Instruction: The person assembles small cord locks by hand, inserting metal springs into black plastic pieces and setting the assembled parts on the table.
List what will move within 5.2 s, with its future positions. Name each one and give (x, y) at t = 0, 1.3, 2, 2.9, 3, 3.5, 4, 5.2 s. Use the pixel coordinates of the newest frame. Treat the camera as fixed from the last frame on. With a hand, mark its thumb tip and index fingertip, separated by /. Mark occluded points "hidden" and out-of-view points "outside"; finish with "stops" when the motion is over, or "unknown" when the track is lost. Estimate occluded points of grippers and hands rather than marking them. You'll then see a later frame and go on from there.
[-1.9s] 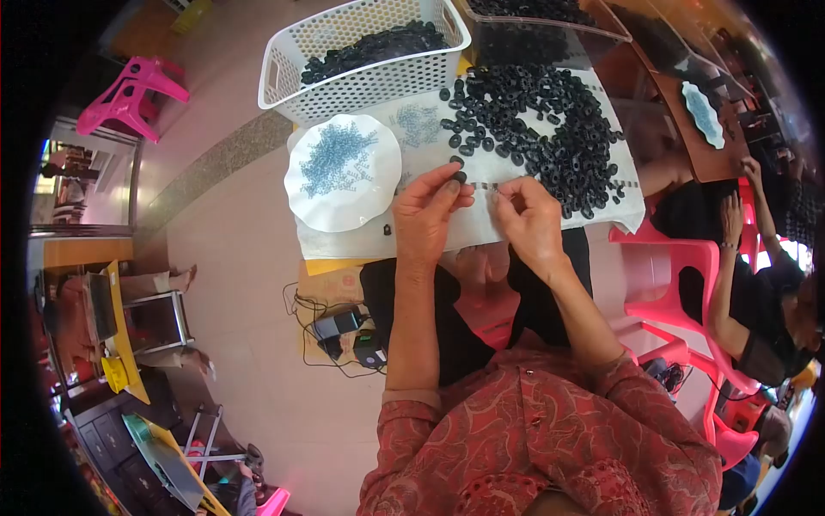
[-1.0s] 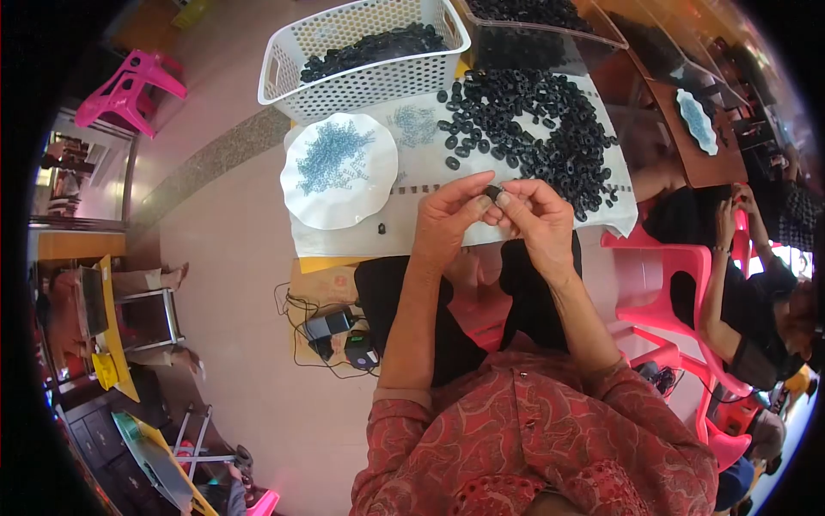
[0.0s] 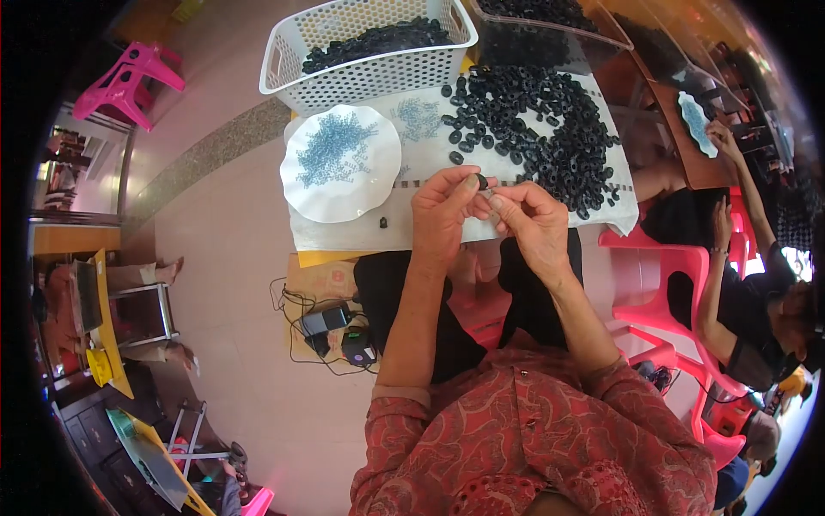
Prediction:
small black cord lock plunger: hidden hidden hidden hidden hidden (521, 138) (499, 185) (493, 187)
right hand: (495, 201)/(494, 198) (546, 166)/(538, 158) (554, 144)/(538, 140) (518, 142)/(525, 141) (518, 140)/(524, 138) (530, 140)/(533, 141) (512, 186)/(505, 179) (503, 192)/(498, 184)

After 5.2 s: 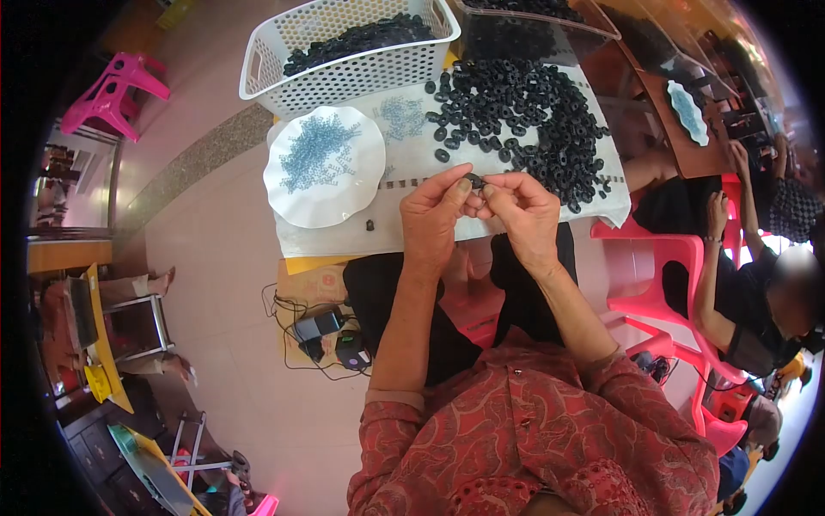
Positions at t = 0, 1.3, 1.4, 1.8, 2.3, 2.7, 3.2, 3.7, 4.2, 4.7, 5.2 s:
left hand: (465, 186)/(468, 167) (467, 188)/(472, 174) (466, 189)/(471, 175) (466, 188)/(469, 175) (463, 187)/(466, 173) (465, 186)/(468, 172) (465, 190)/(471, 174) (464, 189)/(468, 175) (468, 190)/(465, 164) (480, 206)/(477, 166) (480, 206)/(480, 171)

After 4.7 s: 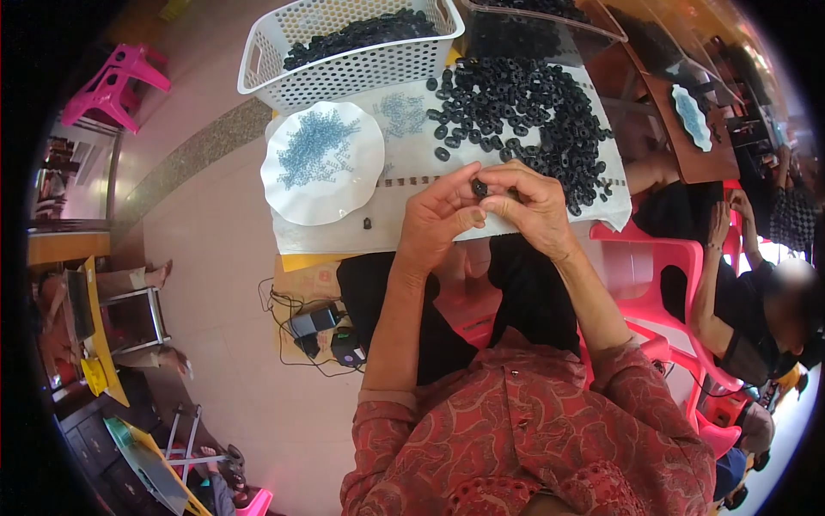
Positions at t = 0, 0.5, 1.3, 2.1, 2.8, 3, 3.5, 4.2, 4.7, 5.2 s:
black oval cord lock shell: (478, 188) (481, 191) (491, 193) (495, 191) (455, 157) (422, 77) hidden hidden hidden hidden
left hand: (480, 207)/(478, 166) (479, 207)/(480, 172) (481, 203)/(487, 171) (493, 211)/(490, 168) (453, 161)/(454, 139) (417, 78)/(415, 66) (384, 37)/(368, 32) (459, 134)/(458, 129) (438, 135)/(438, 129) (435, 137)/(436, 130)
right hand: (487, 204)/(484, 178) (490, 207)/(490, 185) (490, 211)/(498, 185) (493, 209)/(503, 183) (526, 218)/(520, 221) (524, 238)/(517, 236) (524, 250)/(516, 245) (531, 158)/(517, 144) (544, 122)/(538, 112) (513, 114)/(517, 106)

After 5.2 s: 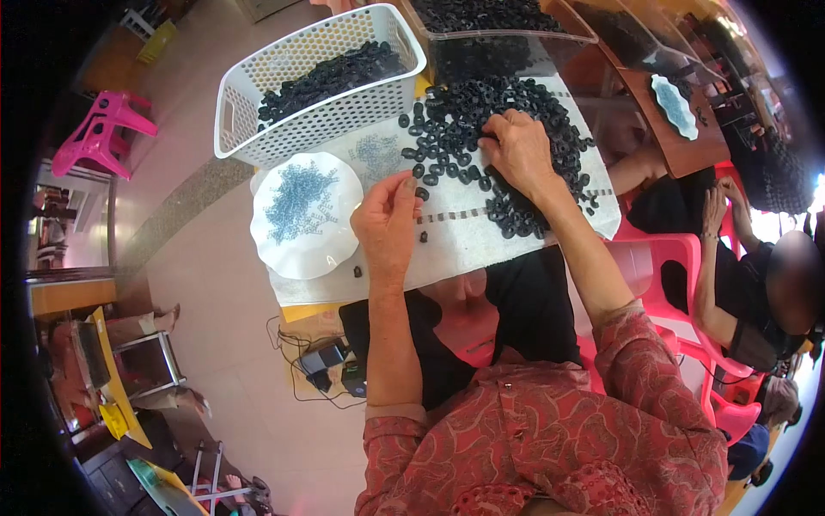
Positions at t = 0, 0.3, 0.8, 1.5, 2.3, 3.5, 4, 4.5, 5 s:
pile of black plastic pieces: (496, 132) (496, 132) (496, 133) (496, 133) (496, 133) (496, 134) (502, 136) (504, 137) (517, 134)
left hand: (409, 183)/(410, 174) (394, 183)/(396, 177) (401, 185)/(403, 180) (400, 187)/(402, 182) (401, 189)/(403, 183) (399, 189)/(401, 184) (384, 186)/(386, 178) stops
right hand: (487, 142)/(491, 133) (486, 140)/(494, 132) (495, 140)/(496, 135) (487, 137)/(489, 131) (473, 166)/(469, 160) (479, 191)/(487, 184) (438, 200)/(426, 193) (472, 137)/(457, 132) (416, 164)/(410, 150)

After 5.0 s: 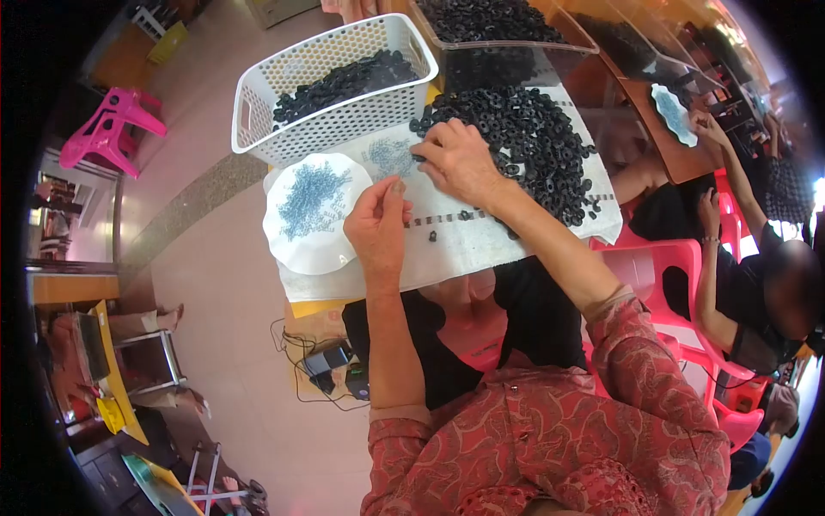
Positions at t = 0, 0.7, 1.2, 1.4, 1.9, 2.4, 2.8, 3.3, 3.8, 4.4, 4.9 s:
left hand: (397, 186)/(399, 179) (399, 186)/(398, 181) (401, 188)/(403, 179) (403, 187)/(404, 181) (404, 187)/(405, 180) (406, 187)/(406, 181) (405, 186)/(405, 180) (405, 188)/(406, 182) (404, 193)/(407, 187) (433, 230)/(430, 224) (435, 205)/(437, 190)
right hand: (427, 166)/(421, 153) (480, 100)/(478, 94) (495, 158)/(488, 154) (489, 126)/(473, 120) (526, 96)/(519, 92) (476, 171)/(466, 168) (513, 113)/(502, 103) (514, 156)/(511, 148) (475, 180)/(471, 164) (470, 138)/(471, 130) (466, 182)/(462, 153)

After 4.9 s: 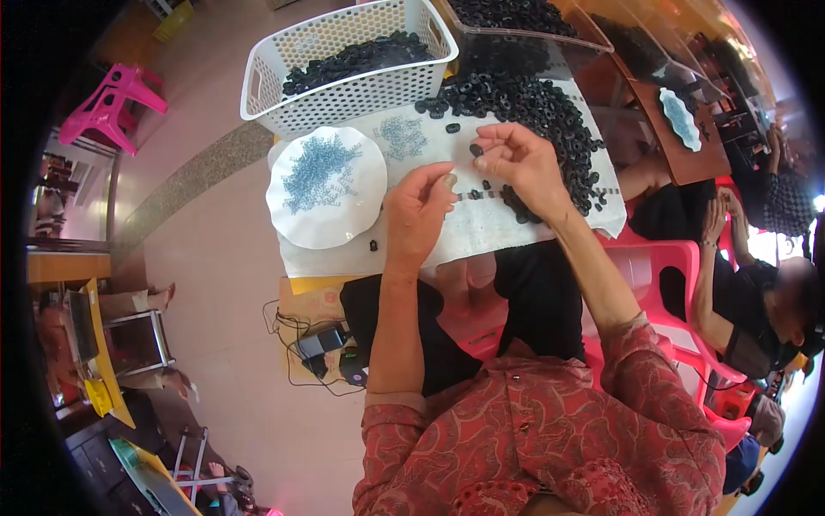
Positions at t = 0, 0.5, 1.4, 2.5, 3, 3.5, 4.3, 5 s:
black oval cord lock shell: (476, 150) (480, 181) (473, 183) (362, 170) (320, 179) (329, 178) (406, 174) hidden
left hand: (449, 182)/(451, 168) (466, 186)/(471, 171) (466, 185)/(475, 170) (348, 175)/(354, 157) (309, 186)/(309, 168) (319, 182)/(319, 166) (406, 183)/(406, 165) (420, 178)/(419, 169)
right hand: (482, 162)/(479, 133) (487, 193)/(488, 164) (484, 196)/(483, 186) (520, 193)/(518, 186) (431, 197)/(427, 192) (405, 187)/(405, 185) (440, 171)/(438, 166) (439, 179)/(436, 178)

